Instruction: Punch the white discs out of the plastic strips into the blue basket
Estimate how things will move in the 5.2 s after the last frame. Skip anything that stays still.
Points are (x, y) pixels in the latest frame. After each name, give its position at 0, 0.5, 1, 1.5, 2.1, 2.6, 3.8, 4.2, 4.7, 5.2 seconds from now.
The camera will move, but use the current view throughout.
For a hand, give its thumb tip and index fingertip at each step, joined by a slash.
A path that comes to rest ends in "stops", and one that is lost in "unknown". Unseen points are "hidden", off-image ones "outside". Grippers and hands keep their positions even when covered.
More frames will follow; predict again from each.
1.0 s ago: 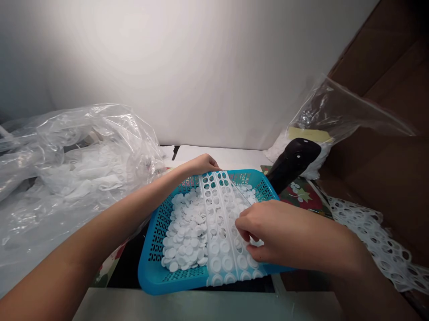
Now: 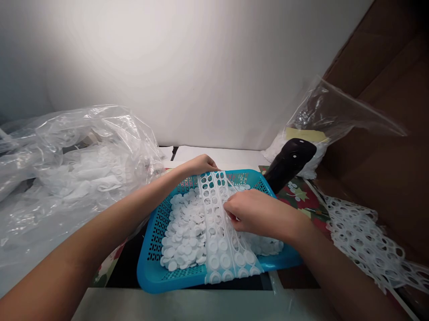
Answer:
white perforated plastic strip: (223, 223) (223, 222) (219, 214) (221, 224) (220, 208) (223, 222) (221, 213) (221, 212) (226, 221) (228, 222)
right hand: (242, 216)/(244, 222) (240, 222)/(243, 225) (233, 250)/(233, 249) (226, 213)/(230, 221) (220, 247)/(221, 246) (224, 224)/(229, 230) (232, 261)/(238, 274) (220, 257)/(222, 261) (251, 198)/(252, 200) (250, 252)/(240, 248)

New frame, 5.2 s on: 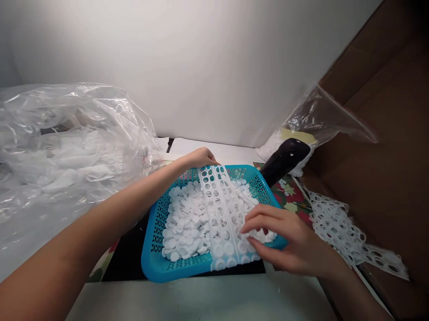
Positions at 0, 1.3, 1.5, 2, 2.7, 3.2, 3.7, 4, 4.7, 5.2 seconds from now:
white-handled craft knife: (250, 200) (250, 200) (252, 204) (261, 186) (291, 244) (280, 265) (294, 247) (290, 264) (301, 260) (302, 271)
right hand: (254, 240)/(244, 237) (251, 200)/(251, 201) (247, 200)/(252, 204) (261, 195)/(262, 200) (244, 256)/(245, 265) (233, 262)/(240, 271) (253, 257)/(254, 268) (252, 262)/(246, 261) (272, 263)/(260, 257) (274, 267)/(263, 258)

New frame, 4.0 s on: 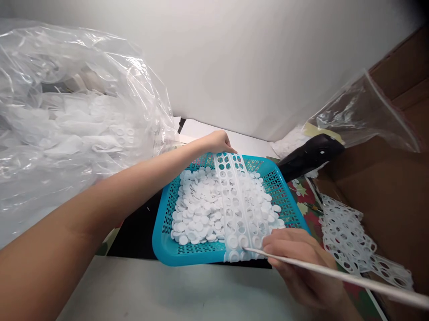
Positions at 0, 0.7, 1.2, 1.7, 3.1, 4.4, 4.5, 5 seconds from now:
white-handled craft knife: (328, 272) (341, 269) (340, 280) (348, 261) (265, 214) hidden hidden hidden
right hand: (275, 260)/(267, 258) (294, 264)/(285, 257) (296, 268)/(285, 257) (309, 262)/(300, 250) (281, 255)/(272, 248) (265, 212)/(266, 219) (264, 202)/(265, 210) (276, 235)/(275, 237)

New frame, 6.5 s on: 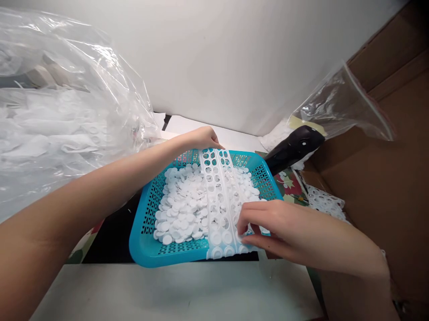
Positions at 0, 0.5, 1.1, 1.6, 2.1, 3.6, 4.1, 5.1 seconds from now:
right hand: (250, 238)/(249, 241) (253, 238)/(253, 249) (249, 213)/(248, 220) (240, 204)/(237, 210) (240, 244)/(237, 245) (245, 244)/(234, 240) (237, 248)/(232, 251) (228, 205)/(232, 212)

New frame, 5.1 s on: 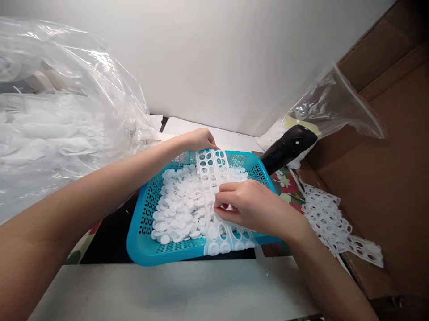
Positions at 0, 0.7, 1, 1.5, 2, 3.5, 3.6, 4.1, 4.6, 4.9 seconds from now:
right hand: (224, 204)/(227, 211) (221, 245)/(219, 250) (220, 244)/(216, 247) (221, 242)/(215, 247) (221, 244)/(215, 247) (225, 237)/(222, 240) (225, 237)/(222, 240) (222, 222)/(221, 224) (228, 197)/(226, 202) (229, 250)/(220, 239)

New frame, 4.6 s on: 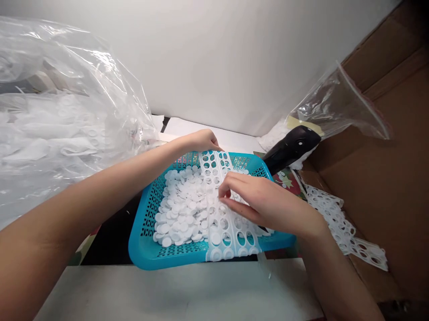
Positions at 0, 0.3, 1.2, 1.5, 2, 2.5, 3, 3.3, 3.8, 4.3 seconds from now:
white perforated plastic strip: (222, 204) (221, 199) (223, 204) (223, 204) (224, 199) (227, 203) (231, 206) (229, 205) stops
left hand: (223, 154)/(216, 154) (223, 154)/(216, 154) (223, 153)/(215, 153) (223, 153)/(215, 154) (231, 139)/(223, 140) (237, 143)/(226, 145) (242, 153)/(226, 155) (242, 153)/(222, 153) (233, 152)/(215, 152) (237, 149)/(218, 151)
right hand: (231, 198)/(229, 203) (232, 253)/(223, 242) (235, 189)/(226, 190) (242, 199)/(235, 199) (245, 190)/(253, 189) (241, 178)/(232, 163) (244, 179)/(241, 174) (251, 176)/(249, 179) (249, 199)/(260, 204) (250, 195)/(261, 200)

